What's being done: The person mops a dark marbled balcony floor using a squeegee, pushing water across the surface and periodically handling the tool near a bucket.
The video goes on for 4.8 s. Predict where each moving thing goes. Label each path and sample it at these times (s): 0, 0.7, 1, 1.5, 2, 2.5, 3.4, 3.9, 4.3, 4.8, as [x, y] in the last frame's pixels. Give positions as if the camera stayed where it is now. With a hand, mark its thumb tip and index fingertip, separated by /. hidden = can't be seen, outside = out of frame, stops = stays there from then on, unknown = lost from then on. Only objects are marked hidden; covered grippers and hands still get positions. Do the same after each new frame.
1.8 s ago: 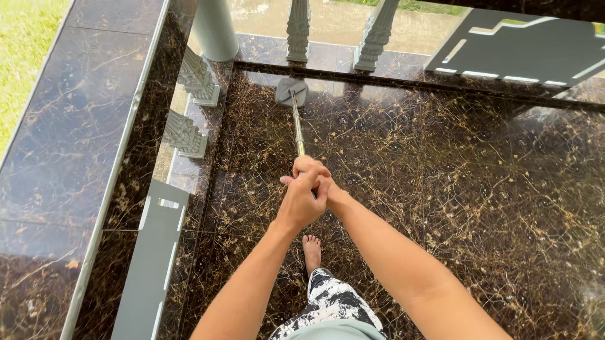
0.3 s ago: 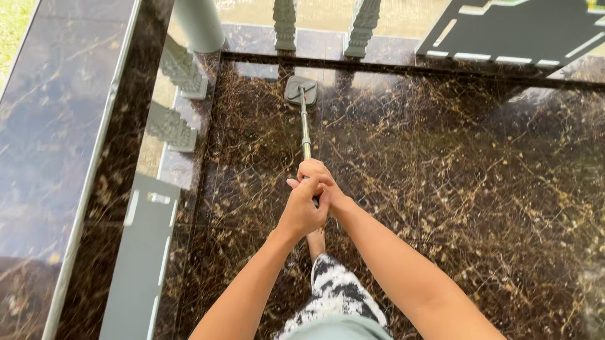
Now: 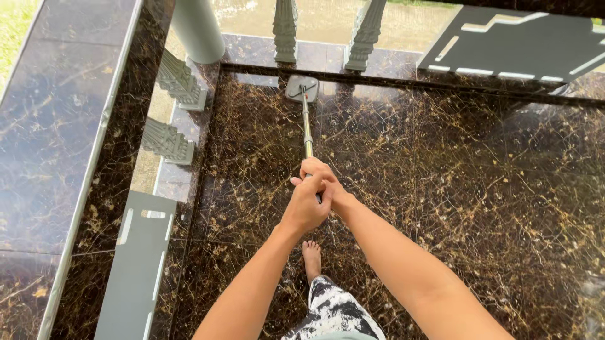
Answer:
flat mop with gray square head and metal handle: [306, 126] [320, 226] [334, 309] [332, 298] [336, 170] [342, 146] [342, 299] [354, 258] [361, 170] [364, 159]
left hand: [330, 190]/[330, 180] [355, 309]/[352, 298] outside outside [368, 243]/[366, 233] [372, 214]/[370, 205] outside outside/[385, 335] [389, 244]/[387, 236] [396, 233]/[394, 226]
right hand: [292, 184]/[309, 177] [299, 281]/[321, 273] outside [303, 339]/[330, 335] [310, 219]/[330, 221] [317, 205]/[339, 201] [312, 322]/[333, 326] [324, 291]/[344, 300] [330, 229]/[351, 225] [337, 222]/[359, 218]

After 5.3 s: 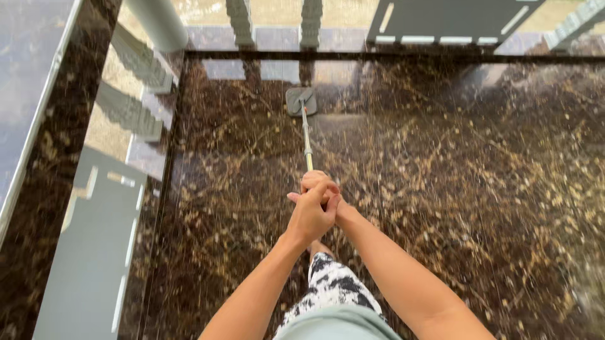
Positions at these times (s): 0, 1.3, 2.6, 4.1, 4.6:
flat mop with gray square head and metal handle: [306, 136] [339, 100] [368, 206] [387, 93] [375, 156]
left hand: [338, 199]/[336, 192] [371, 156]/[369, 149] [410, 275]/[405, 264] [426, 151]/[425, 145] [417, 230]/[414, 223]
right hand: [291, 200]/[311, 196] [320, 165]/[338, 162] [342, 254]/[362, 254] [372, 159]/[385, 155] [358, 220]/[374, 218]

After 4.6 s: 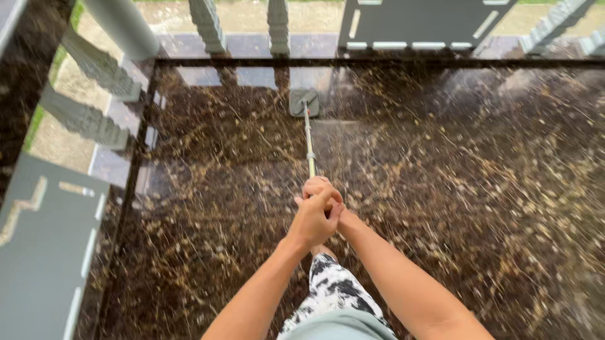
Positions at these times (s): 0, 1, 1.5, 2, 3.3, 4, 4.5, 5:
flat mop with gray square head and metal handle: [308, 139] [339, 196] [344, 102] [345, 91] [388, 238] [390, 120] [371, 84] [388, 178]
left hand: [341, 208]/[339, 202] [382, 269]/[381, 262] [375, 152]/[374, 146] [378, 146]/[375, 140] [448, 325]/[443, 315] [436, 174]/[433, 169] [413, 134]/[408, 130] [440, 248]/[432, 240]
right hand: [298, 202]/[312, 200] [327, 251]/[344, 252] [331, 160]/[343, 156] [335, 152]/[347, 149] [368, 290]/[385, 290] [376, 185]/[390, 179] [366, 152]/[376, 141] [371, 242]/[391, 234]

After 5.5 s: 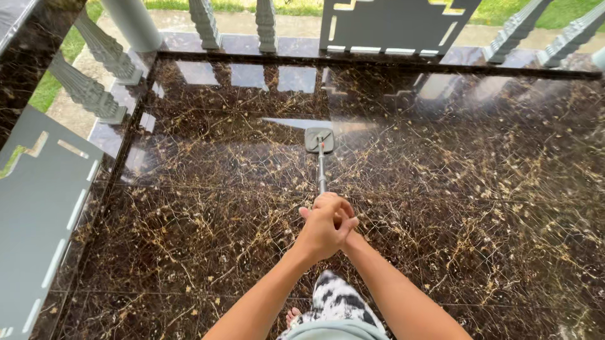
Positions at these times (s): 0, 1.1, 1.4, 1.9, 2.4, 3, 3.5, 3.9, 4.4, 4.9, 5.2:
flat mop with gray square head and metal handle: [321, 167] [348, 93] [347, 62] [351, 59] [369, 106] [369, 162] [370, 96] [357, 54] [369, 63] [391, 132] [397, 159]
left hand: [357, 222]/[349, 214] [378, 143]/[378, 136] [376, 92]/[375, 87] [380, 99]/[377, 93] [401, 161]/[398, 154] [418, 225]/[416, 214] [406, 143]/[406, 138] [387, 84]/[385, 82] [400, 106]/[400, 102] [437, 185]/[428, 183] [454, 216]/[437, 214]
right hand: [302, 212]/[319, 213] [334, 148]/[345, 147] [337, 119]/[347, 113] [343, 118]/[353, 110] [354, 163]/[367, 158] [355, 213]/[372, 212] [357, 147]/[370, 145] [348, 105]/[359, 102] [361, 122]/[372, 116] [373, 188]/[387, 186] [376, 208]/[393, 208]

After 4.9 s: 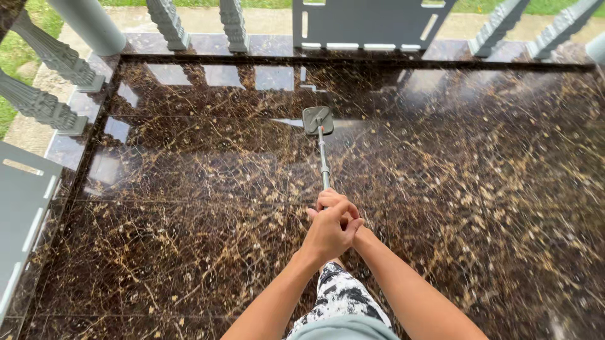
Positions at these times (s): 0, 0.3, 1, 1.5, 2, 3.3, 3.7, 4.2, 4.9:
flat mop with gray square head and metal handle: [323, 155] [322, 190] [351, 119] [346, 60] [349, 86] [385, 121] [382, 78] [391, 115] [403, 202]
left hand: [360, 221]/[352, 217] [367, 261]/[351, 258] [391, 180]/[379, 184] [380, 114]/[369, 113] [385, 145]/[372, 147] [427, 196]/[418, 198] [422, 137]/[417, 138] [433, 181]/[423, 182] [464, 277]/[445, 279]
right hand: [310, 212]/[324, 210] [307, 236]/[323, 238] [338, 177]/[351, 175] [336, 121]/[347, 116] [340, 146]/[351, 141] [370, 185]/[384, 184] [374, 142]/[385, 136] [381, 179]/[393, 172] [380, 247]/[398, 253]

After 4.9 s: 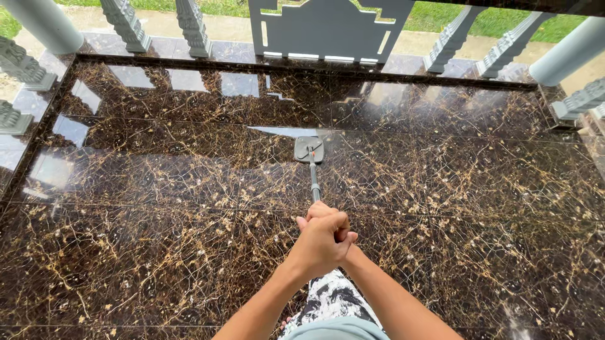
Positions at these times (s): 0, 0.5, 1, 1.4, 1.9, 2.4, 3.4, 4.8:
flat mop with gray square head and metal handle: [313, 175] [331, 105] [346, 61] [340, 90] [327, 167] [337, 170] [348, 77] [367, 128]
left hand: [356, 237]/[337, 238] [360, 162]/[350, 162] [371, 110]/[365, 112] [366, 144]/[358, 147] [364, 232]/[352, 234] [375, 242]/[371, 244] [377, 126]/[371, 129] [403, 187]/[392, 189]
right hand: [299, 219]/[314, 224] [319, 159]/[331, 157] [336, 117]/[346, 112] [327, 149]/[338, 143] [310, 217]/[327, 219] [321, 218]/[337, 228] [336, 136]/[348, 129] [349, 187]/[364, 187]

